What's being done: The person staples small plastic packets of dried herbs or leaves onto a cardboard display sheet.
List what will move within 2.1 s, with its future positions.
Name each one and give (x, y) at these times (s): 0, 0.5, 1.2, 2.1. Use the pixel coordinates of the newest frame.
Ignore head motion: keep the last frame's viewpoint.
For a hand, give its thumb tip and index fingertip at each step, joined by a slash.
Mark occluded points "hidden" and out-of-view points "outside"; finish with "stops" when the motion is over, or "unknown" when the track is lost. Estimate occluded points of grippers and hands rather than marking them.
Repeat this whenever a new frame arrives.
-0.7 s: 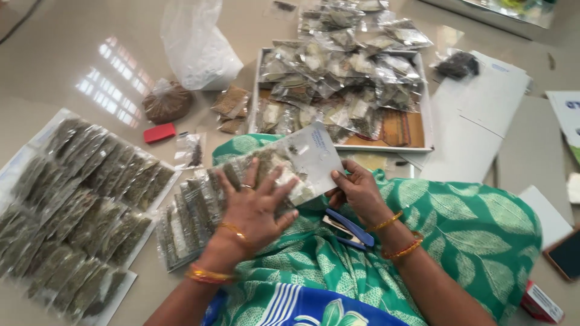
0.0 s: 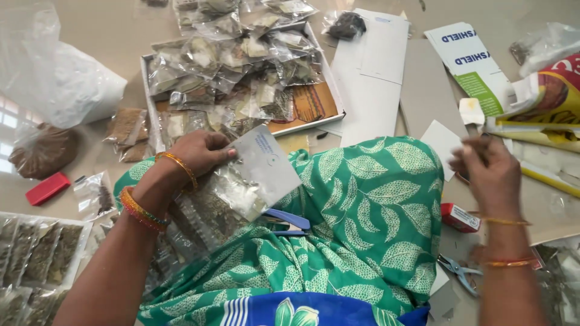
cardboard display sheet with herb packets: (216, 208) (207, 207) (213, 184) (234, 184)
red self-inking stamp: (460, 217) (469, 183) (343, 76) (357, 87)
left hand: (236, 155)/(231, 153) (233, 157)/(229, 161) (274, 119)/(269, 121) (300, 110)/(297, 111)
right hand: (459, 156)/(459, 147) (470, 196)/(482, 190) (341, 69)/(342, 77) (352, 93)/(366, 95)

